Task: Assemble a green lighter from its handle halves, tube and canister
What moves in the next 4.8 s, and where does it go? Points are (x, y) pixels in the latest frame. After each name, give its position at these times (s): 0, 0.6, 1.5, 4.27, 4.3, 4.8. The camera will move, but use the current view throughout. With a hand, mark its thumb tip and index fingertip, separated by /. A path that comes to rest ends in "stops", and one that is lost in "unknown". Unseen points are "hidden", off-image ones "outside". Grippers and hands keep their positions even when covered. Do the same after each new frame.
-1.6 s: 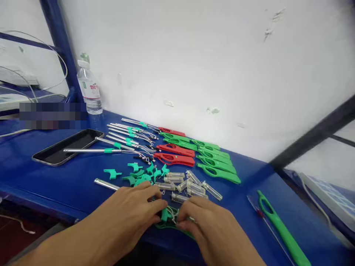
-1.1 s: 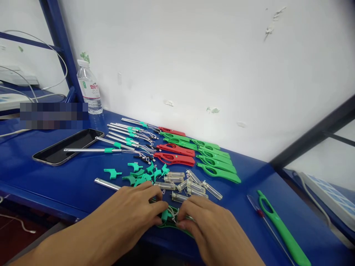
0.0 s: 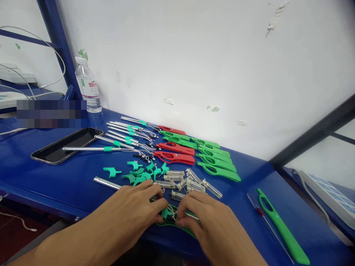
left hand: (153, 210)/(162, 212) (155, 209)/(160, 213) (150, 207)/(161, 213) (149, 200)/(164, 215) (149, 200)/(164, 215) (159, 215)/(170, 210)

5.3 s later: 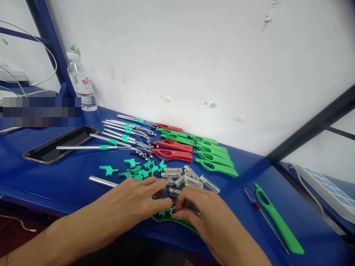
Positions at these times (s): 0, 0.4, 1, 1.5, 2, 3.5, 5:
left hand: (139, 201)/(163, 210) (138, 201)/(163, 211) (151, 215)/(169, 219) (150, 214)/(169, 205) (153, 213)/(171, 202) unknown
right hand: (178, 214)/(176, 215) (177, 216)/(174, 217) (189, 215)/(179, 210) (189, 216)/(181, 216) (188, 215)/(181, 214) (191, 216)/(184, 216) (191, 216)/(183, 215)

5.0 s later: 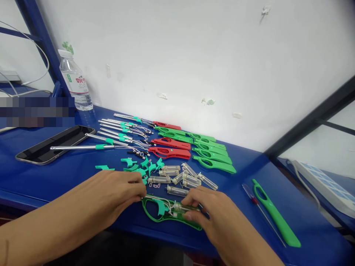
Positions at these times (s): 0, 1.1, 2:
right hand: (189, 213)/(181, 212) (189, 213)/(180, 210) (186, 205)/(179, 204)

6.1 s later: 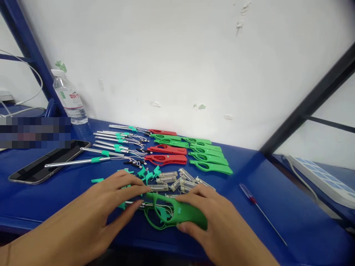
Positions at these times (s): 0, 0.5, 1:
green handle cover half: (180, 211) (174, 217) (176, 217)
silver metal lighter tube: (128, 202) (86, 200) (87, 199)
left hand: (142, 198)/(154, 192) (132, 209)/(151, 212) (131, 203)/(150, 209)
right hand: (184, 224)/(168, 205) (178, 227)/(160, 211) (178, 227)/(163, 211)

